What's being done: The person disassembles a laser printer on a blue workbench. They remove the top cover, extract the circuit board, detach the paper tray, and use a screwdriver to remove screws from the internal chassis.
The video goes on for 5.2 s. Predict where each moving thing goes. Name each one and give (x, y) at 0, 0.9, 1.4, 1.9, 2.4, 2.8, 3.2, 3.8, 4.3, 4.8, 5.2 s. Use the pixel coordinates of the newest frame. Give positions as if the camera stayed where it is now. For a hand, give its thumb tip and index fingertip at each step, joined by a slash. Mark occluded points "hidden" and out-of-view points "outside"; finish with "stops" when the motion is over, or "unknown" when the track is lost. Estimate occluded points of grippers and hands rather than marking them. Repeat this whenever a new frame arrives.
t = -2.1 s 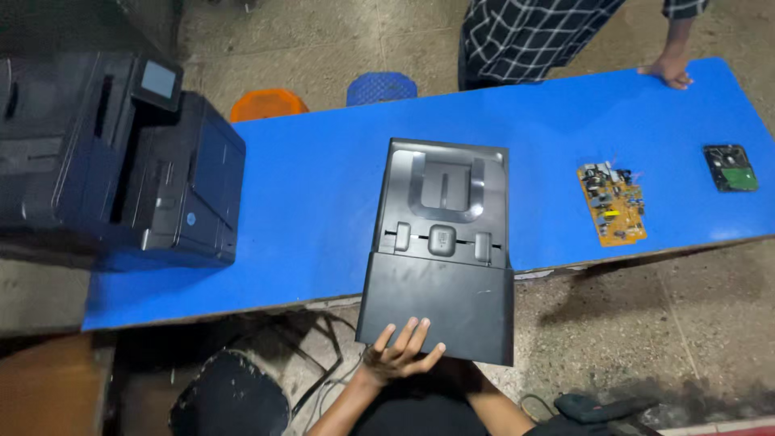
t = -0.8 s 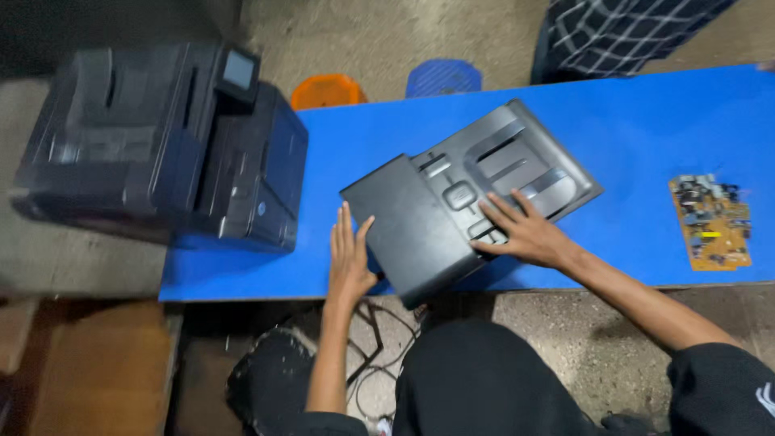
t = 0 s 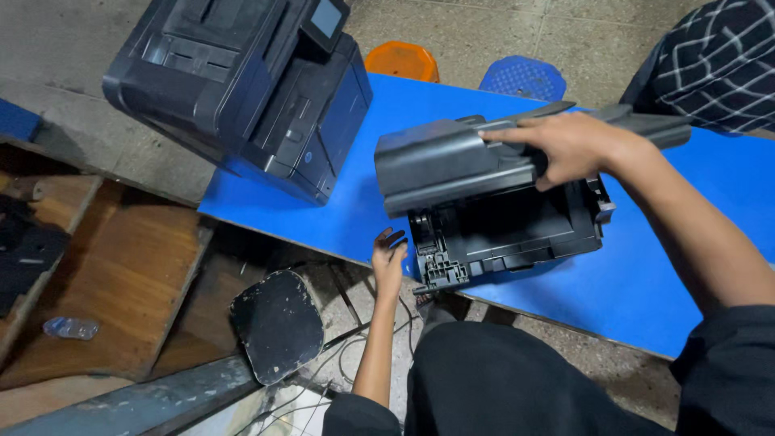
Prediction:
black scanner lid with document feeder: (509, 154) (495, 107) (497, 108) (500, 105) (497, 108) (490, 109) (492, 115) (494, 119) (489, 118) (500, 126) (507, 156)
left hand: (401, 245)/(387, 231) (425, 194)/(411, 193) (410, 197)/(411, 192) (412, 201)/(411, 197) (409, 202)/(410, 199) (411, 203)/(412, 200) (391, 194)/(392, 191) (423, 216)/(401, 195) (405, 193)/(401, 186) (406, 210)/(401, 202) (392, 197)/(388, 178)
right hand: (540, 192)/(477, 134) (523, 132)/(496, 78) (520, 128)/(493, 78) (519, 130)/(495, 77) (519, 136)/(497, 81) (519, 137)/(495, 81) (521, 140)/(498, 84) (517, 140)/(490, 87) (509, 141)/(487, 84) (512, 146)/(491, 94) (541, 163)/(498, 112)

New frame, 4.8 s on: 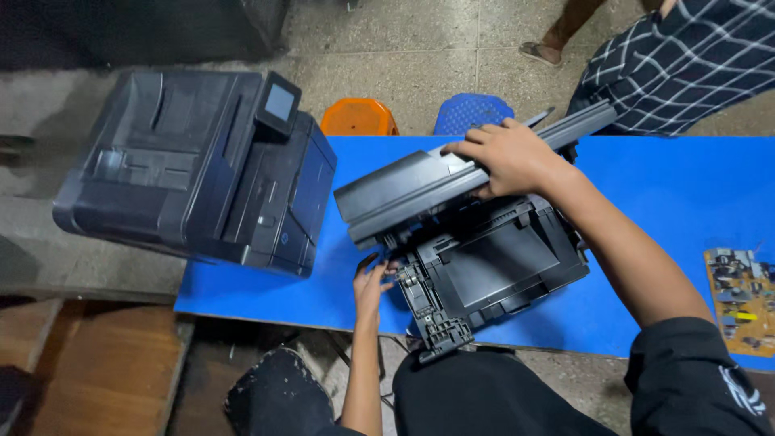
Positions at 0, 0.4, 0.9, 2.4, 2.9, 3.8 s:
black scanner lid with document feeder: (460, 178) (458, 193) (399, 190) outside outside outside
left hand: (385, 263)/(379, 254) (368, 252)/(360, 231) (380, 244)/(358, 215) outside/(353, 435) outside outside
right hand: (477, 195)/(445, 151) (507, 204)/(455, 164) (517, 200)/(470, 163) outside outside (185, 357)/(171, 373)

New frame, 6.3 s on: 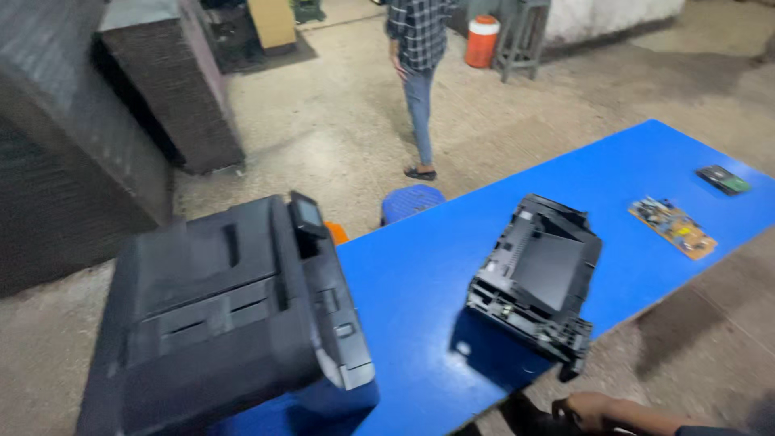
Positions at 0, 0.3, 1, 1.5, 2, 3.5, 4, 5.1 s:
black laser printer chassis: (536, 279) (536, 279) (520, 294) (527, 289) (541, 294) stops
black plastic output tray cover: (549, 264) (549, 264) (543, 282) (539, 281) (533, 248) (539, 252) (537, 254) (534, 264)
right hand: (560, 427)/(544, 412) (580, 407)/(568, 392) (581, 304)/(566, 291) (581, 298)/(567, 290) (556, 247)/(541, 247) (580, 245)/(556, 240) (576, 252)/(550, 247) (567, 279)/(538, 272)

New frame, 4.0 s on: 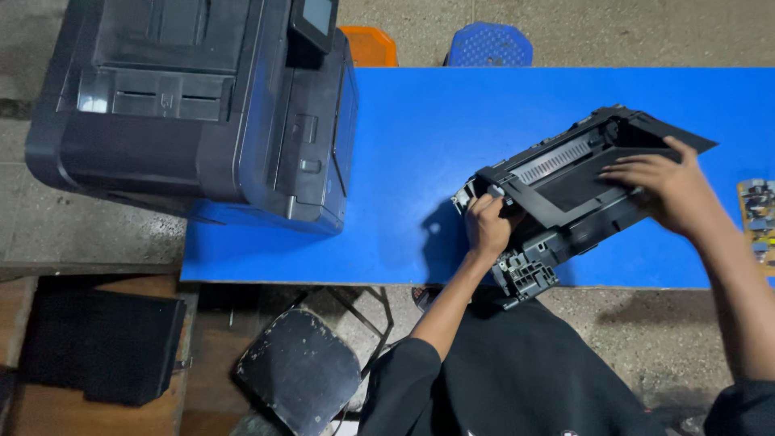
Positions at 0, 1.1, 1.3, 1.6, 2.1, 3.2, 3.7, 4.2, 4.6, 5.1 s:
black plastic output tray cover: (584, 176) (574, 185) (573, 184) (572, 185) (573, 182) (592, 158) (575, 164) (578, 164) (578, 168) (573, 170)
left hand: (524, 206)/(513, 199) (499, 221)/(498, 216) (495, 220)/(507, 211) (495, 223)/(502, 213) (508, 232)/(504, 221) (537, 204)/(542, 185) (544, 205)/(548, 184) (539, 210)/(549, 187) (544, 213)/(548, 196) (543, 218)/(550, 196)
right hand: (628, 197)/(602, 177) (591, 220)/(564, 198) (583, 220)/(560, 199) (583, 225)/(557, 199) (592, 212)/(565, 191) (644, 138)/(646, 121) (593, 158)/(592, 148) (620, 157)/(620, 131) (607, 140)/(603, 126) (602, 127)/(605, 136)

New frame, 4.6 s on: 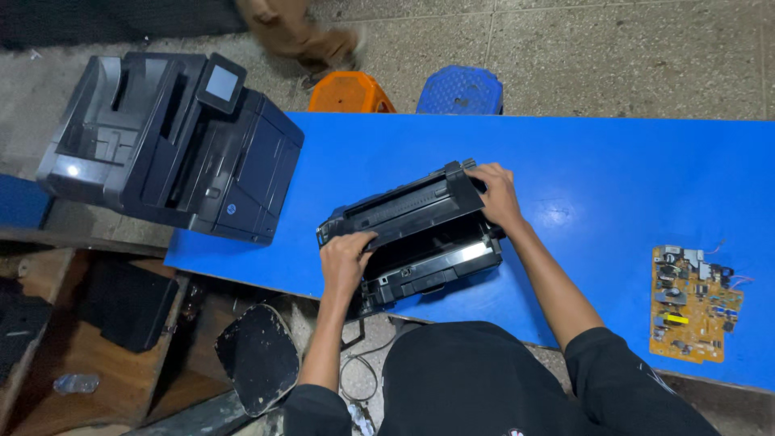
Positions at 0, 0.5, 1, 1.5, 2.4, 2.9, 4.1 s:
black laser printer chassis: (414, 248) (414, 248) (414, 248) (414, 248) (417, 248) (430, 251) (399, 244)
black plastic output tray cover: (409, 212) (411, 213) (411, 214) (417, 216) (319, 145) (364, 160) (372, 155)
left hand: (374, 250)/(374, 235) (379, 254)/(378, 235) (379, 256)/(379, 239) (380, 254)/(382, 240) (310, 152)/(297, 144) (340, 166)/(329, 145) (338, 230)/(329, 217)
right hand: (463, 186)/(466, 172) (465, 172)/(477, 181) (462, 174)/(475, 184) (480, 175)/(490, 184) (473, 211)/(479, 208) (502, 243)/(521, 226) (557, 333)/(564, 320)

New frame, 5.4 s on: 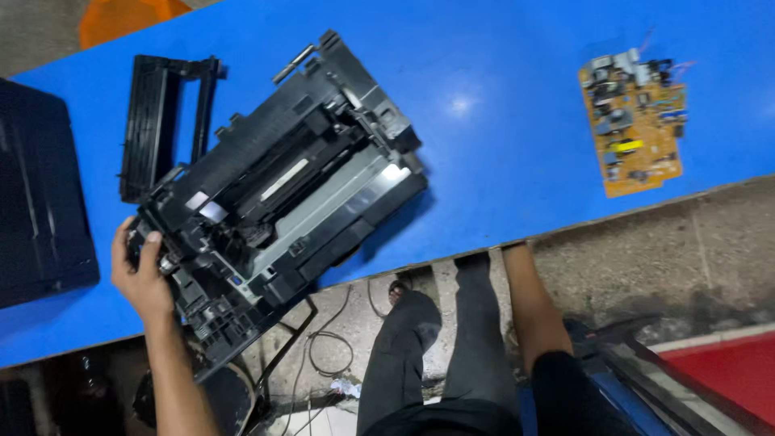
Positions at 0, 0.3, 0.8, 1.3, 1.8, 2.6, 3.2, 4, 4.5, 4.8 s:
wooden tool drawer: hidden (513, 269) (504, 274) (514, 280) (514, 282) (516, 285) (517, 277) (506, 260) hidden hidden
black-handled screwdriver: hidden hidden hidden hidden hidden hidden hidden hidden (437, 320) (423, 342)
left hand: (162, 238)/(143, 222) (154, 242)/(132, 227) (504, 303)/(500, 287) (492, 270)/(494, 249) (491, 266)/(501, 241) (475, 291)/(474, 269) (476, 283)/(472, 274) (446, 291)/(441, 275) (441, 329)/(431, 316) (434, 349)/(416, 341)
right hand: (519, 188)/(536, 187) (512, 277)/(541, 278) (506, 301)/(538, 295) (509, 305)/(528, 295) (509, 312)/(525, 304) (510, 312)/(532, 301) (515, 291)/(528, 284) (499, 226)/(510, 227) (484, 210)/(486, 208) (488, 258)/(489, 259)

